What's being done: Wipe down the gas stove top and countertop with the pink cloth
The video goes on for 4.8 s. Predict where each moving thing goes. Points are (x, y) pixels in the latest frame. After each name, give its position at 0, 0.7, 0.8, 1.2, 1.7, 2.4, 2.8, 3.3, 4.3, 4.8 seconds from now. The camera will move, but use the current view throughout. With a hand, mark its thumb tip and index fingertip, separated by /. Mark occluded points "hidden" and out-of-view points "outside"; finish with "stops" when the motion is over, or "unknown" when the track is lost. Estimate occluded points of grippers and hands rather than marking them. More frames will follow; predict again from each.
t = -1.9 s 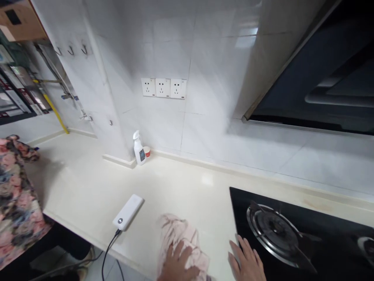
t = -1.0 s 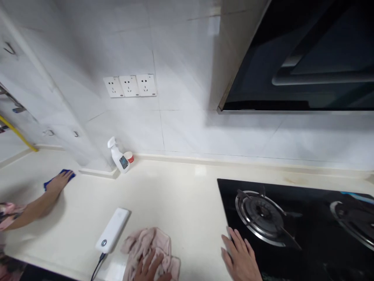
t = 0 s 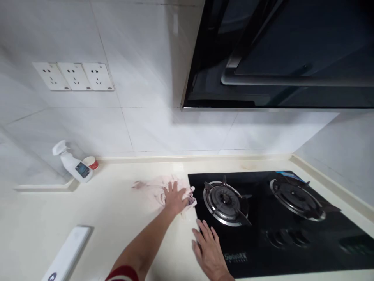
pink cloth: (169, 193) (144, 259) (142, 258) (139, 209) (166, 251) (164, 259) (158, 248) (172, 193) (196, 242) (215, 252)
left hand: (186, 197)/(182, 189) outside/(154, 274) outside/(148, 263) (149, 210)/(146, 202) (179, 279)/(180, 253) (142, 276)/(146, 257) (136, 272)/(139, 252) (137, 271)/(137, 252) (136, 267)/(137, 250) (136, 267)/(137, 250)
right hand: (196, 242)/(192, 231) (196, 242)/(193, 233) (196, 242)/(193, 233) (197, 242)/(193, 233) (196, 242)/(193, 233) (189, 246)/(186, 232) outside/(155, 256) (179, 187)/(181, 183) (219, 271)/(215, 257) (213, 260)/(213, 251)

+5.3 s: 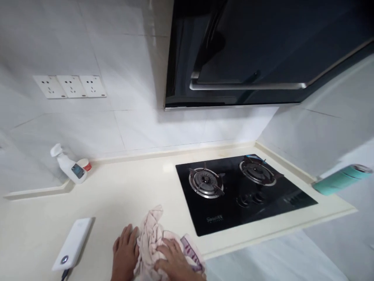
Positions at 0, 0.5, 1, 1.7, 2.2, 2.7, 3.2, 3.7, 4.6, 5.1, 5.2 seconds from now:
pink cloth: (164, 246) (209, 239) (189, 252) (205, 245) (221, 242) (151, 264) (151, 265) (224, 249) (215, 235) (262, 227) (263, 222)
left hand: (134, 244)/(137, 230) (138, 241)/(137, 229) (139, 241)/(136, 229) (139, 238)/(136, 228) (141, 244)/(137, 229) (138, 247)/(138, 236) (134, 244)/(135, 238) (158, 249)/(159, 236) (167, 242)/(164, 230) stops
right hand: outside/(157, 268) (222, 243)/(223, 235) outside/(189, 273) (234, 253)/(225, 244) (239, 259)/(227, 245) outside/(141, 272) outside/(149, 274) (246, 260)/(236, 247) (211, 225)/(211, 217) (271, 212)/(277, 211) (265, 205)/(273, 205)

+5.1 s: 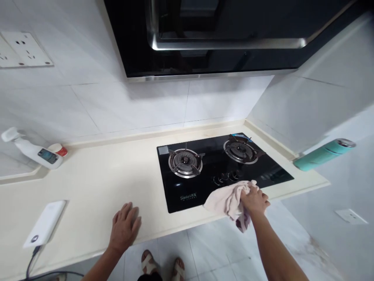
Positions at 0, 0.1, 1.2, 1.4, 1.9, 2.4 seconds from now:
pink cloth: (234, 201) (235, 197) (243, 196) (227, 201) (193, 200) (186, 188)
right hand: (243, 189)/(250, 187) (238, 182)/(247, 182) (242, 187)/(252, 183) (219, 196)/(226, 189) (186, 195)/(186, 187) (179, 179)/(182, 174)

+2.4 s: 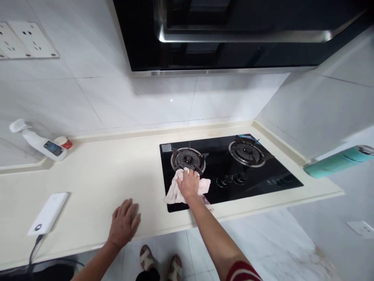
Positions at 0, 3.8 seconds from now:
pink cloth: (187, 188) (154, 254)
right hand: (180, 178)/(184, 174) (156, 241)/(151, 231)

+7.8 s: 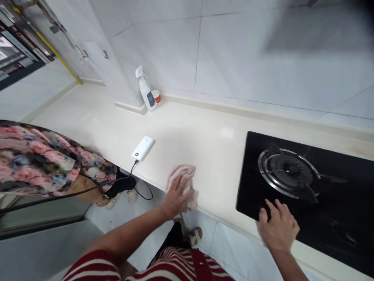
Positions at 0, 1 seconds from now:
pink cloth: (182, 186) (168, 160)
left hand: (190, 207)/(193, 191) (176, 159)/(179, 151)

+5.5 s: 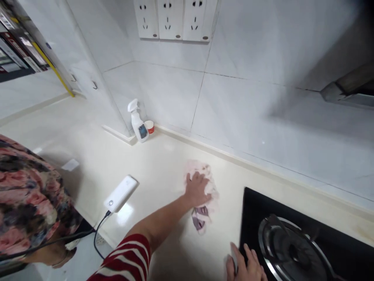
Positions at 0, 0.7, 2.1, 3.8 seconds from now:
pink cloth: (200, 191) (152, 212) (189, 254) outside
left hand: (209, 196)/(207, 180) (155, 215)/(157, 197) (196, 264)/(199, 240) (161, 227)/(162, 218)

